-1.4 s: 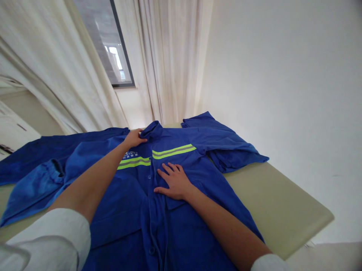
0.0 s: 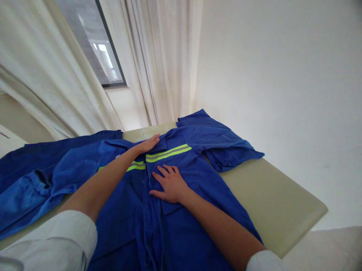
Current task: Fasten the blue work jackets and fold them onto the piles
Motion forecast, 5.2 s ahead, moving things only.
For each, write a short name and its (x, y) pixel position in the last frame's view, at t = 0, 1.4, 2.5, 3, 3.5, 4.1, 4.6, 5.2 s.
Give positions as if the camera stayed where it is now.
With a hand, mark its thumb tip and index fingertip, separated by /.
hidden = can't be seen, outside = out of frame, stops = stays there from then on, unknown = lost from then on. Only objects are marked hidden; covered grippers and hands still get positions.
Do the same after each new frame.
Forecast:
blue work jacket with reflective stripes: (148, 192) (153, 210) (152, 208) (149, 209) stops
left hand: (160, 144)/(160, 141) (156, 268)/(158, 254) (150, 250)/(151, 249) (149, 245)/(149, 244) (147, 244)/(149, 244) (145, 238)/(148, 239) (149, 239)/(147, 236) (152, 243)/(151, 239)
right hand: (149, 193)/(152, 174) (170, 247)/(167, 245) (157, 248)/(160, 245) (153, 247)/(156, 243) (151, 244)/(154, 238) (150, 241)/(154, 237) (154, 240)/(153, 237) (156, 239)/(154, 241)

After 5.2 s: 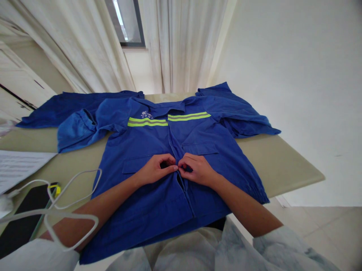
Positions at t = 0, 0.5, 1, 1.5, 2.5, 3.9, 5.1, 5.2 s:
left hand: (179, 167)/(176, 167) (176, 167)/(173, 171) (176, 167)/(171, 172) (175, 167)/(170, 169) (176, 164)/(170, 168) (172, 152)/(172, 151) stops
right hand: (180, 168)/(179, 168) (178, 170)/(177, 168) (178, 168)/(178, 169) (178, 170)/(176, 173) (178, 174)/(179, 178) (177, 145)/(176, 146) (173, 148)/(174, 148) (173, 149)/(174, 148)

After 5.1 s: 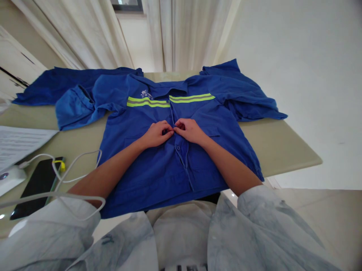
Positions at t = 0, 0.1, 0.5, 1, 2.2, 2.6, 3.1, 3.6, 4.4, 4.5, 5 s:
left hand: (174, 133)/(173, 134) (173, 132)/(173, 132) (174, 131)/(174, 132) (173, 134)/(173, 130) (172, 129)/(171, 129) (172, 129)/(170, 128) (172, 130)/(170, 127) (172, 128)/(170, 126) (171, 129)/(165, 121) (171, 129)/(165, 122) (171, 125)/(166, 123)

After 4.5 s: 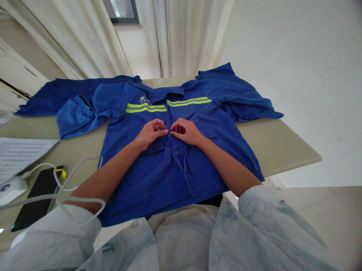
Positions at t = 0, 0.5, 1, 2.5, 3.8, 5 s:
left hand: (170, 133)/(164, 126) (170, 129)/(165, 127) (174, 139)/(174, 130) (173, 119)/(175, 121) (173, 119)/(172, 117) (118, 99)/(105, 93)
right hand: (171, 133)/(171, 131) (171, 136)/(172, 132) (170, 125)/(171, 123) (175, 117)/(176, 117) (174, 121)/(174, 121) (169, 122)/(170, 118)

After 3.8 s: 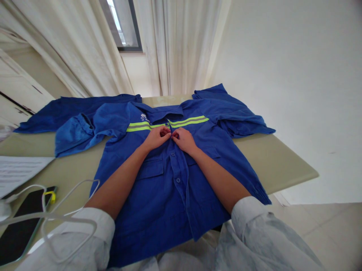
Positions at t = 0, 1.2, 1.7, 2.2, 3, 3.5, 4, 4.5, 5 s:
left hand: (171, 135)/(170, 133) (118, 117)/(107, 112) unknown
right hand: (172, 137)/(172, 137) (167, 138)/(168, 134) (166, 137)/(166, 135) (168, 130)/(170, 127) (213, 109)/(220, 105) (245, 111)/(248, 112) (233, 100)/(236, 93) (188, 129)/(182, 125) (197, 112)/(203, 109)

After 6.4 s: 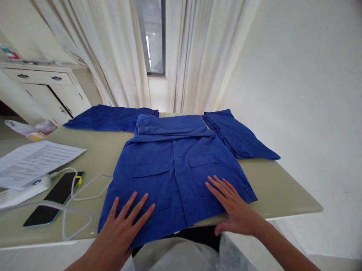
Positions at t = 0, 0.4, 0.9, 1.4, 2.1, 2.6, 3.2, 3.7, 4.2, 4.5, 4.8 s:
blue work jacket with reflective stripes: (176, 166) (178, 179) (173, 129) (169, 143) (170, 142) (162, 173) (244, 156) (243, 131) stops
folded dark blue work jacket: (109, 119) (109, 119) (109, 119) (109, 119) (109, 119) (109, 119) (109, 119) (109, 119) (114, 117) (136, 128) (169, 146)
left hand: (131, 238)/(153, 205) (102, 250)/(127, 224) (127, 112)/(117, 100) (140, 133)/(135, 134) (143, 131)/(141, 134) (129, 162)/(131, 159) (206, 168)/(205, 158) (191, 154)/(192, 145) (151, 132)/(151, 133) (176, 148)/(175, 147) (149, 132)/(141, 124)
right hand: (212, 228)/(205, 185) (259, 223)/(238, 204) (214, 102)/(221, 89) (210, 129)/(215, 129) (211, 143)/(215, 151) (201, 139)/(201, 138) (269, 100)/(268, 99) (210, 134)/(215, 130) (224, 140)/(228, 135) (210, 133)/(214, 130) (207, 137)/(210, 128)

